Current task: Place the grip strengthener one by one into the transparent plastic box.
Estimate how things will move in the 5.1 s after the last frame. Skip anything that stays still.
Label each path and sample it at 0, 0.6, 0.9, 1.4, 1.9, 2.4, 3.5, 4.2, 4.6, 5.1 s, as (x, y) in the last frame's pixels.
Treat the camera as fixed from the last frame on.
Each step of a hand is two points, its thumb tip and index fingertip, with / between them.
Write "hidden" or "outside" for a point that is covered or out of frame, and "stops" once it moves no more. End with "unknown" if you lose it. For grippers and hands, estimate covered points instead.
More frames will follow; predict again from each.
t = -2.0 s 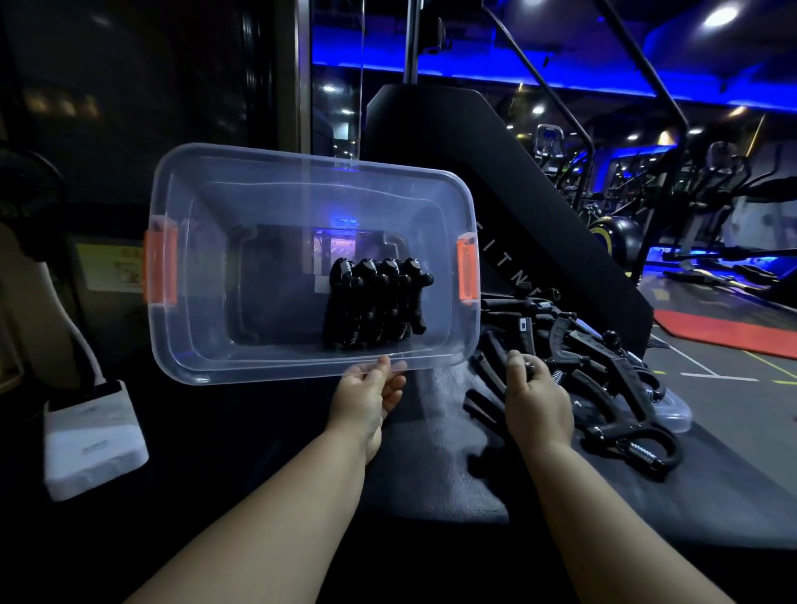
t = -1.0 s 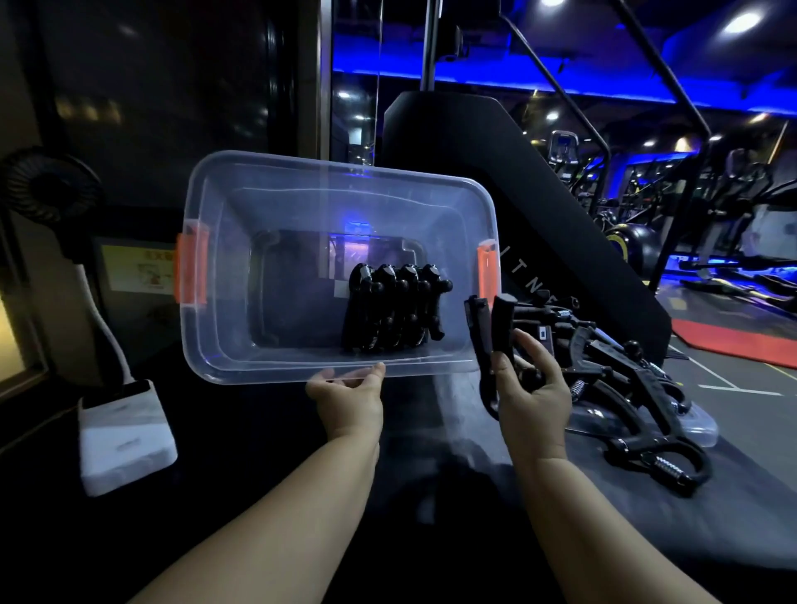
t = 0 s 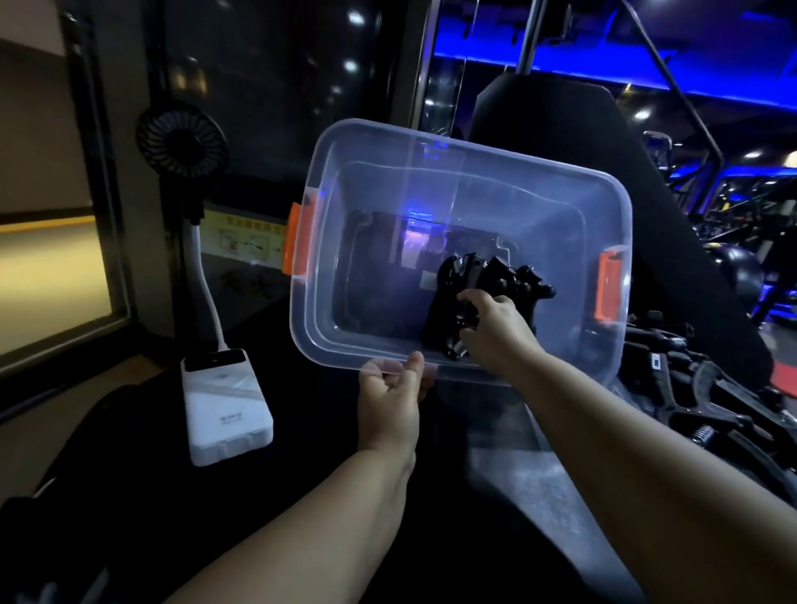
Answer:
black grip strengthener: (476, 299) (439, 301) (432, 304) (426, 309) (428, 307) (426, 309) (439, 304) stops
right hand: (469, 329)/(457, 290) (429, 331)/(433, 298) (418, 328)/(432, 297) (418, 327)/(424, 282) (419, 341)/(415, 293) (412, 336)/(412, 288) (574, 403)/(598, 369) (696, 457)/(749, 443) (706, 466)/(735, 450) (682, 461)/(713, 473)

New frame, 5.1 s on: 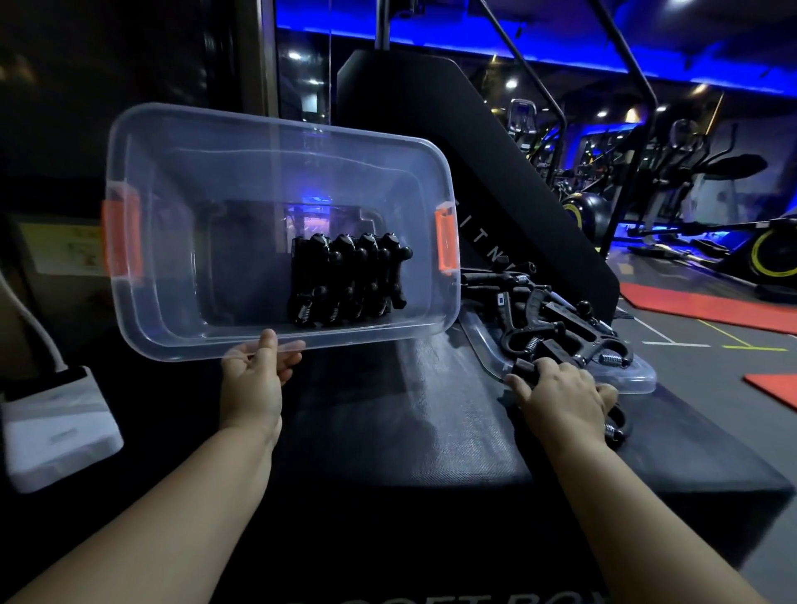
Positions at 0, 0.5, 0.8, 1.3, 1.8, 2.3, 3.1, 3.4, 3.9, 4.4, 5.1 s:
black grip strengthener: (575, 399) (503, 372) (474, 345) (470, 335) (457, 349) (449, 366) (440, 364) (441, 344) (419, 355) (403, 344) (379, 331)
right hand: (513, 371)/(537, 374) (463, 361)/(481, 355) (454, 329)/(460, 329) (448, 330)/(458, 340) (424, 354)/(460, 360) (421, 377)/(457, 361) (432, 381)/(453, 325) (446, 350)/(473, 308) (434, 347)/(448, 300) (413, 338)/(412, 286) (400, 341)/(384, 259)

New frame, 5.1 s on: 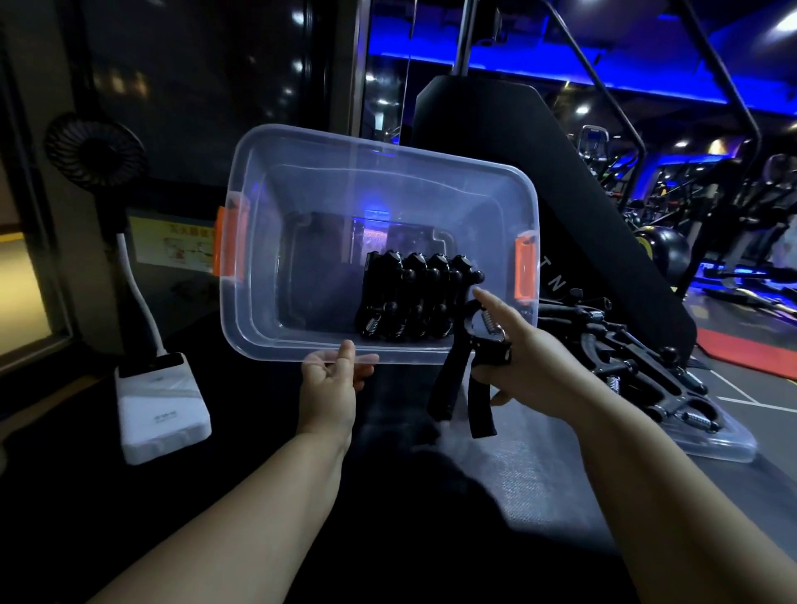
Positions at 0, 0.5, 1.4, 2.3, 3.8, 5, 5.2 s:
black grip strengthener: (468, 359) (443, 288) (356, 298) (357, 295) (365, 294) stops
right hand: (477, 369)/(469, 284) (438, 295)/(463, 222) (354, 294)/(359, 239) (357, 304)/(366, 247) (497, 351)/(510, 329) (580, 382)/(602, 378) (589, 382)/(611, 375)

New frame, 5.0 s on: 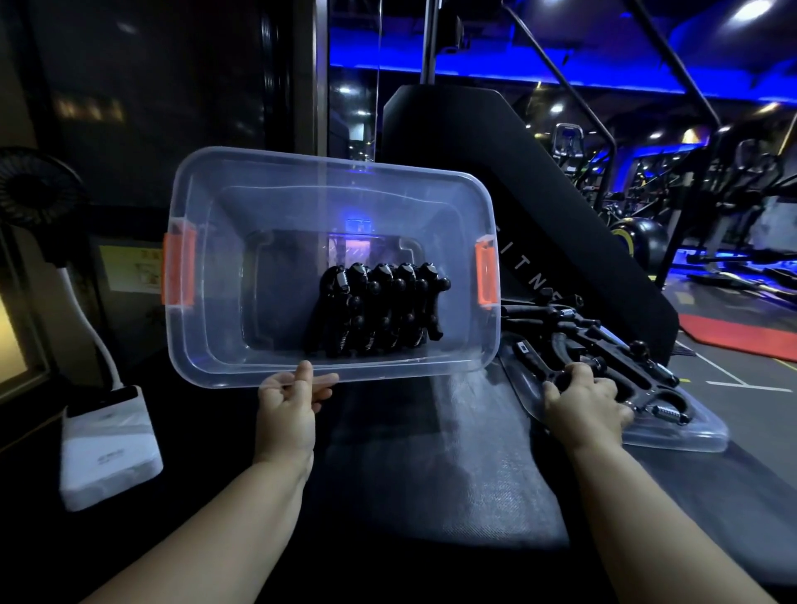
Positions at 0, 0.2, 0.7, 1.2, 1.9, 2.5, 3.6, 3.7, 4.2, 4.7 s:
black grip strengthener: (554, 366) (556, 365) (563, 378) (532, 391) (525, 381) (544, 322) (314, 311) (310, 312) (302, 312) (298, 312)
right hand: (548, 383)/(571, 376) (557, 383)/(579, 373) (556, 370)/(599, 370) (530, 390)/(552, 398) (520, 395)/(534, 367) (526, 351)/(551, 317) (318, 333)/(318, 298) (315, 332)/(316, 299) (302, 331)/(318, 303) (297, 349)/(293, 300)

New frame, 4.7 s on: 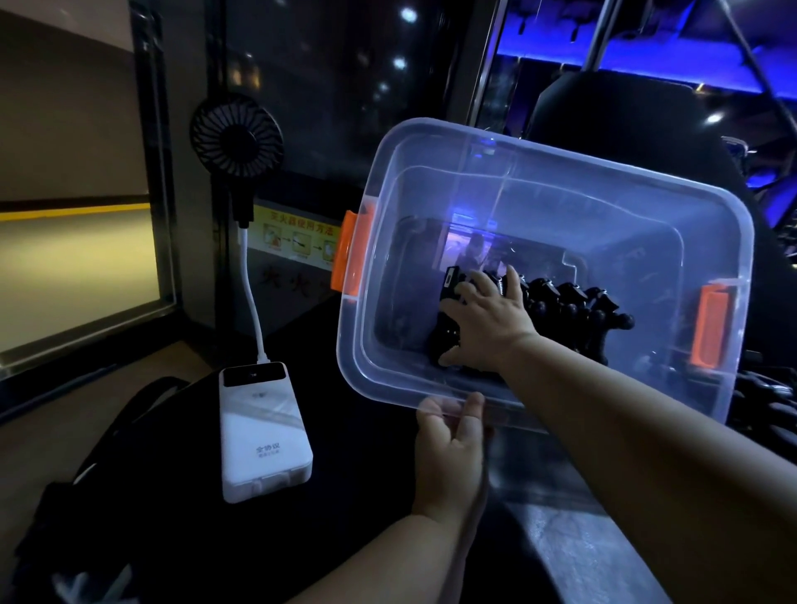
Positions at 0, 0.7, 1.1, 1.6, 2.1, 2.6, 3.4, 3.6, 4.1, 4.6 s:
left hand: (473, 391)/(464, 407) (475, 394)/(469, 401) (472, 396)/(468, 406) (469, 392)/(464, 407) (483, 387)/(464, 402) (471, 385)/(465, 397) (469, 382)/(467, 389) (469, 381)/(464, 385) (468, 381)/(463, 386) (471, 383)/(469, 392)
right hand: (438, 359)/(439, 301) (429, 355)/(431, 303) (437, 350)/(433, 305) (437, 352)/(429, 317) (438, 345)/(434, 297) (560, 367)/(561, 339) (776, 468)/(789, 454) outside outside (773, 508)/(794, 490)

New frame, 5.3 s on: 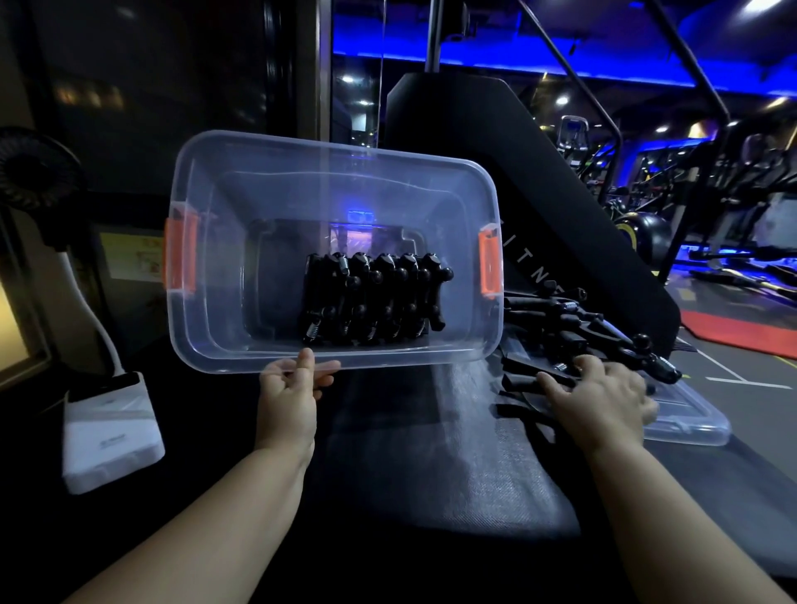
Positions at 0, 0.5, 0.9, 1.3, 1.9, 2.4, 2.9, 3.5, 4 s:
black grip strengthener: (557, 380) (557, 378) (547, 365) (542, 360) (546, 311) (368, 281) (286, 289) (279, 294) (280, 294)
right hand: (544, 373)/(577, 365) (536, 380)/(599, 353) (532, 377)/(594, 319) (531, 375)/(587, 316) (538, 320)/(640, 290) (378, 301)/(413, 223) (304, 298)/(318, 237) (291, 296)/(308, 244) (287, 308)/(303, 242)

